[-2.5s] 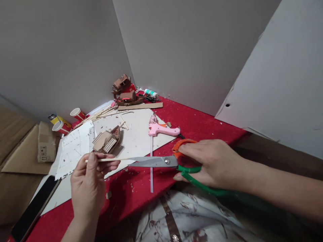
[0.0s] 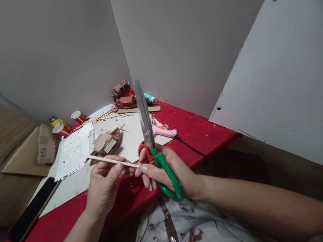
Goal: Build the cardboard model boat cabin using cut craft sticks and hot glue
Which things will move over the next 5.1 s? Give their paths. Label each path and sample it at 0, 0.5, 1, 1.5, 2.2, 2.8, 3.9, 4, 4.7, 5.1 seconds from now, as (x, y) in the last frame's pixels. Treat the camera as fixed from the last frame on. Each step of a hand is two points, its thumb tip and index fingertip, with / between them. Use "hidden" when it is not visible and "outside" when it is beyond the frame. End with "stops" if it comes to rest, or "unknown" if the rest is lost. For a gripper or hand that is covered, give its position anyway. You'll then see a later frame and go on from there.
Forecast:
scissors with green and orange handles: (150, 141) (163, 162) (157, 163) (158, 162) (157, 163) (158, 162) (157, 160) (157, 159) (157, 161) (157, 157)
thin wooden craft stick: (115, 161) (102, 162) (95, 164) (97, 163) (98, 162) (99, 160) (98, 159) (98, 160) (100, 160) (104, 157)
left hand: (122, 162)/(121, 158) (101, 161)/(102, 162) (106, 162)/(105, 162) (107, 161)/(107, 160) (111, 161)/(110, 161) (111, 160)/(110, 159) (111, 158)/(109, 157) (112, 159)/(110, 157) (115, 159)/(113, 158) (115, 157)/(113, 156)
right hand: (134, 172)/(141, 163) (165, 179)/(174, 170) (163, 177)/(172, 162) (163, 176)/(171, 162) (163, 174)/(176, 164) (163, 177)/(175, 164) (162, 174)/(174, 161) (163, 172)/(173, 159) (164, 171)/(177, 161) (162, 170)/(178, 164)

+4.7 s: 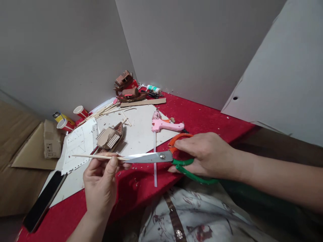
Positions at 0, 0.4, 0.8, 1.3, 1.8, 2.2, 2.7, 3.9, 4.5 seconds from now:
scissors with green and orange handles: (163, 157) (162, 152) (170, 146) (156, 150) (153, 157) (155, 159) (160, 154) (160, 153) (158, 155)
thin wooden craft stick: (102, 157) (105, 154) (119, 160) (126, 165) (129, 164) (129, 162) (129, 159) (134, 165) (135, 165)
left hand: (117, 156)/(115, 154) (117, 154)/(115, 153) (121, 159)/(126, 160) (126, 164)/(132, 163) (131, 161)/(136, 168) (132, 161)/(132, 161) (127, 157)/(128, 154) (122, 155)/(120, 149) (123, 155)/(120, 149)
right hand: (170, 167)/(184, 157) (168, 166)/(186, 160) (169, 163)/(183, 155) (160, 168)/(164, 147) (157, 172)/(171, 163) (162, 177)/(178, 165) (165, 174)/(178, 164) (163, 171)/(178, 165) (162, 176)/(176, 167)

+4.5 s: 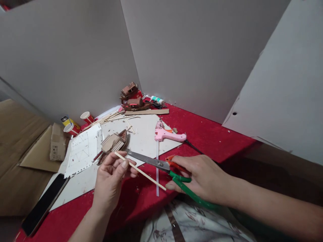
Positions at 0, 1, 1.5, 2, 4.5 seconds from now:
scissors with green and orange handles: (161, 163) (164, 167) (169, 161) (166, 160) hidden
thin wooden craft stick: (140, 171) (148, 169) (147, 173) (144, 187) (94, 161)
left hand: (129, 160)/(125, 154) (124, 158)/(122, 155) (123, 156)/(121, 152) (124, 157)/(124, 152) (100, 159)/(103, 158)
right hand: (165, 184)/(179, 176) (170, 184)/(182, 175) (173, 181)/(190, 173) (169, 179)/(184, 173) unknown

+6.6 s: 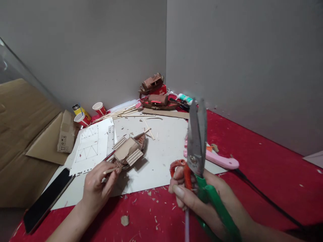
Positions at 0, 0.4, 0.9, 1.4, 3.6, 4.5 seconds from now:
thin wooden craft stick: (109, 171) (107, 171) (105, 165) (104, 162) (78, 171) (137, 144)
left hand: (115, 170)/(120, 172) (115, 170)/(119, 172) (111, 167)/(114, 169) (110, 165)/(113, 167) (97, 166)/(92, 165) (151, 143)/(148, 151)

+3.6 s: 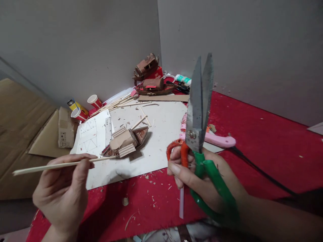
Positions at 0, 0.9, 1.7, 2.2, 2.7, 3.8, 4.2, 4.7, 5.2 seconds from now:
scissors with green and orange handles: (194, 137) hidden (197, 145) (199, 143) (197, 142) (203, 137) (193, 146) (179, 166) (192, 173)
thin wooden craft stick: (68, 165) (129, 133) (130, 134) (132, 134) (132, 132) (111, 163) (100, 194) (131, 177) (130, 176)
left hand: (88, 158)/(82, 158) (143, 131)/(141, 139) (140, 132)/(139, 139) (143, 133)/(142, 139) (140, 135)/(142, 138) (112, 159)/(115, 154) (96, 182)/(105, 164) (127, 173)/(122, 162) (147, 192)/(144, 184)

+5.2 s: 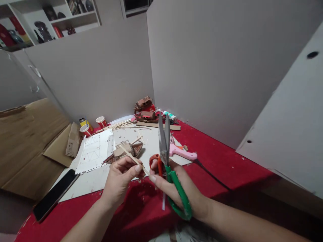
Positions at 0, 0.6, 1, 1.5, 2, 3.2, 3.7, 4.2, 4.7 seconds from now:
scissors with green and orange handles: (165, 157) (161, 160) (176, 153) (163, 164) (162, 166) (166, 162) (164, 168) stops
thin wooden craft stick: (134, 159) (138, 166) (133, 159) (133, 157) (134, 160) (137, 160) (144, 165) (141, 164) (140, 163)
left hand: (142, 166)/(141, 165) (130, 156)/(129, 157) (121, 150)/(119, 152) (122, 153)/(120, 152) (122, 158)/(121, 157) (121, 157)/(120, 157) (126, 155)/(124, 157) stops
right hand: (147, 173)/(152, 168) (152, 182)/(155, 175) (174, 167)/(184, 161) (166, 176)/(175, 164) (167, 177)/(174, 163) (168, 171)/(177, 164) (168, 179)/(180, 172) (168, 177)/(179, 172) (166, 178)/(180, 175)

